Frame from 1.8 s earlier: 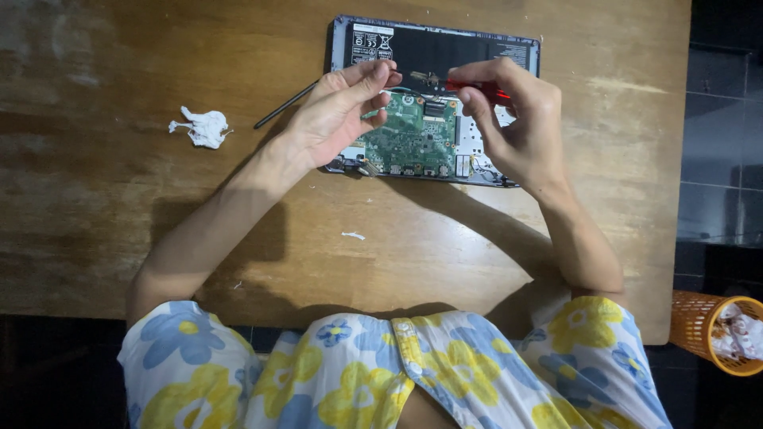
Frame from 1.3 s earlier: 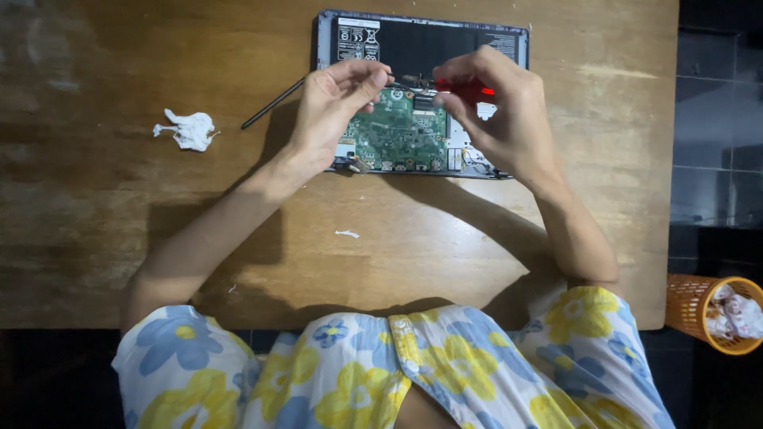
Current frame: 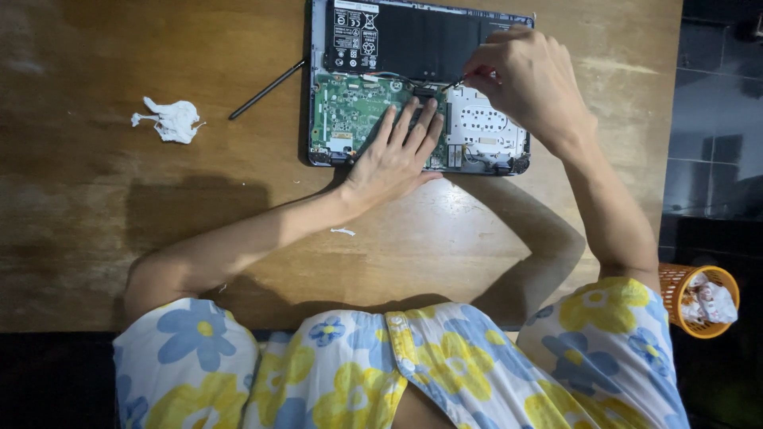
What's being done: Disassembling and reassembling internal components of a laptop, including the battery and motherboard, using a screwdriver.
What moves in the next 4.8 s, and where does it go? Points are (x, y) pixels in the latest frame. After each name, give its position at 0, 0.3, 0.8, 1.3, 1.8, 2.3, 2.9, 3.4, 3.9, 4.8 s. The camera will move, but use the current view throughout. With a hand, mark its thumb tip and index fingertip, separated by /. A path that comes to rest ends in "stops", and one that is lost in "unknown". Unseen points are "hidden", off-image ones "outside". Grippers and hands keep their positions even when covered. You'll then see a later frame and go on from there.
red-handled screwdriver: (472, 75) (465, 74) (461, 72) (460, 74) (457, 78) (451, 74) (462, 67) (464, 69) (460, 70) (454, 79)
right hand: (464, 77)/(469, 76) (461, 73)/(463, 74) (462, 60)/(473, 68) (459, 72)/(489, 66) (457, 67)/(495, 76) (435, 62)/(481, 68) (478, 56)/(473, 66) (472, 53)/(472, 61) (463, 56)/(479, 63) (445, 51)/(485, 71)

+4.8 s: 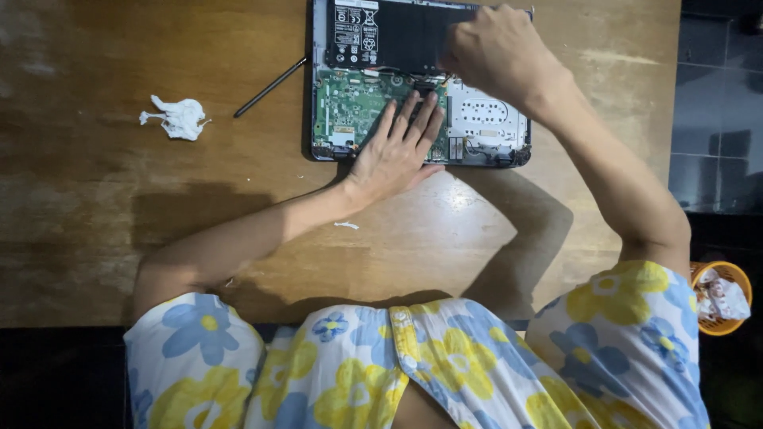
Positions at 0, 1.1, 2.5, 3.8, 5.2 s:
red-handled screwdriver: (451, 72) (487, 56) (466, 112) (456, 116) (480, 111)
left hand: (448, 172)/(442, 108) (422, 135)/(421, 91) (418, 106)/(419, 107) (418, 98)/(415, 105) (418, 107)/(413, 93)
right hand: (442, 44)/(481, 63) (474, 61)/(492, 59) (445, 112)/(464, 123) (441, 124)/(455, 116) (474, 115)/(487, 116)

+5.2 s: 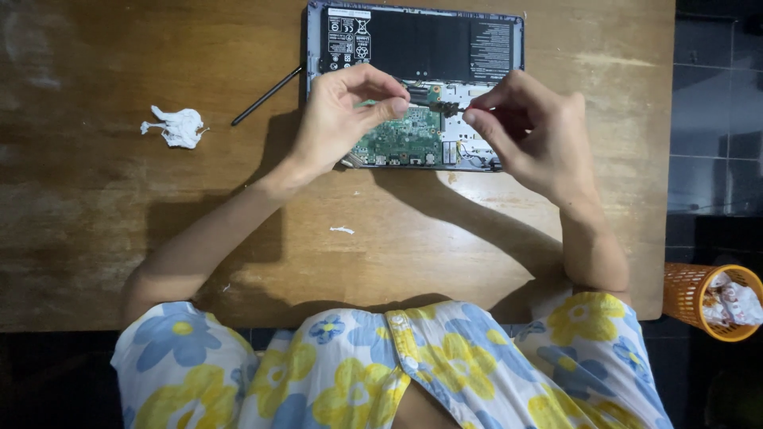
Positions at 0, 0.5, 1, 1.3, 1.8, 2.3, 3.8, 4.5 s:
red-handled screwdriver: (470, 111) (470, 115) (470, 115) (471, 115) (482, 115) (508, 149) (475, 152) (478, 148)
left hand: (409, 109)/(404, 95) (412, 115)/(404, 102) (412, 119)/(405, 102) (413, 119)/(404, 103) (424, 129)/(413, 97) (437, 180)/(454, 149) (422, 163)/(452, 151) (423, 163)/(452, 153)
right hand: (464, 114)/(477, 115) (461, 121)/(475, 118) (461, 123)/(475, 121) (465, 120)/(477, 121) (473, 124)/(486, 120) (507, 142)/(514, 149) (492, 155)/(491, 152) (482, 146)/(484, 141)

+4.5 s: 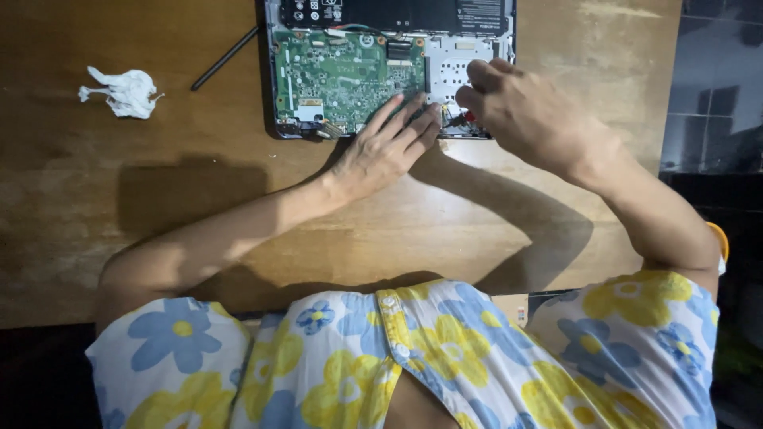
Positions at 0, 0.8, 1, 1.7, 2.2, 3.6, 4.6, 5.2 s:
red-handled screwdriver: (469, 117) (455, 117) (459, 118) (562, 18) (557, 40) (418, 99) (398, 97) (415, 84)
left hand: (408, 134)/(440, 122) (406, 136)/(438, 119) (408, 132)/(442, 119) (357, 98)/(371, 59) (294, 72)/(274, 7) (386, 92)/(378, 94) (357, 83)/(365, 83) (337, 69)/(347, 69)
right hand: (473, 114)/(475, 108) (470, 117)/(468, 112) (462, 118)/(483, 114) (559, 24)/(552, 37) (561, 36)/(540, 55) (405, 110)/(410, 118) (390, 105)/(395, 109) (407, 90)/(406, 81)

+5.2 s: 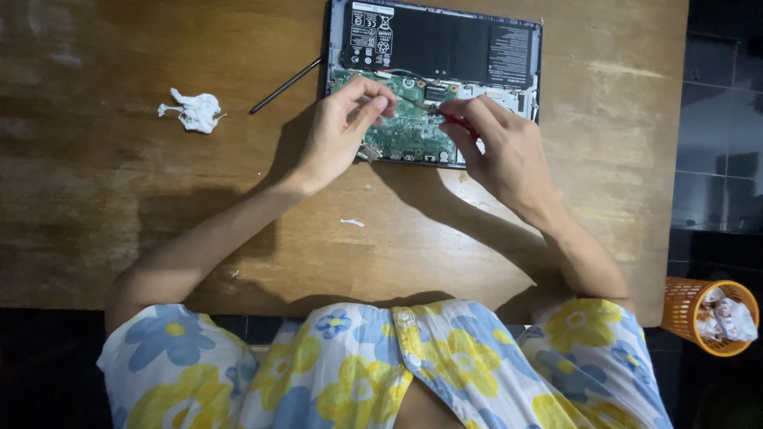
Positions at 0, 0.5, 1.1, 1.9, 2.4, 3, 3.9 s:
red-handled screwdriver: (451, 117) (445, 121) (450, 88) (378, 62) (370, 56) (366, 55) (358, 45)
left hand: (385, 101)/(393, 102) (390, 102)/(397, 104) (348, 104)/(347, 74) (367, 137)/(349, 90) stops
right hand: (444, 121)/(444, 114) (440, 126)/(439, 119) (440, 90)/(442, 80) (370, 59)/(376, 56) (367, 44)/(379, 58) (369, 43)/(373, 49) (360, 53)/(356, 37)

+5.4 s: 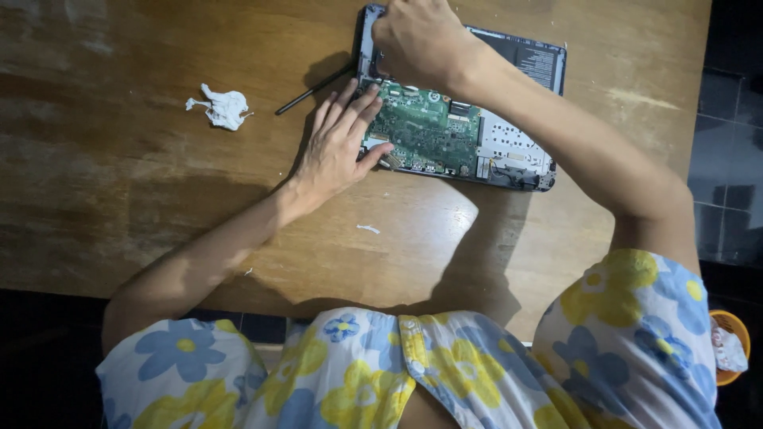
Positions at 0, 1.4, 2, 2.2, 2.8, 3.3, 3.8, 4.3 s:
red-handled screwdriver: (381, 60) hidden (386, 61) (384, 65) (388, 60) (384, 63) (410, 61) (439, 74)
right hand: (379, 61)/(405, 48) (372, 53)/(386, 40) (395, 48)/(399, 49) (384, 46)/(410, 50) (404, 39)/(400, 50) (385, 49)/(419, 54) (399, 65)/(435, 64) (421, 81)/(422, 77)

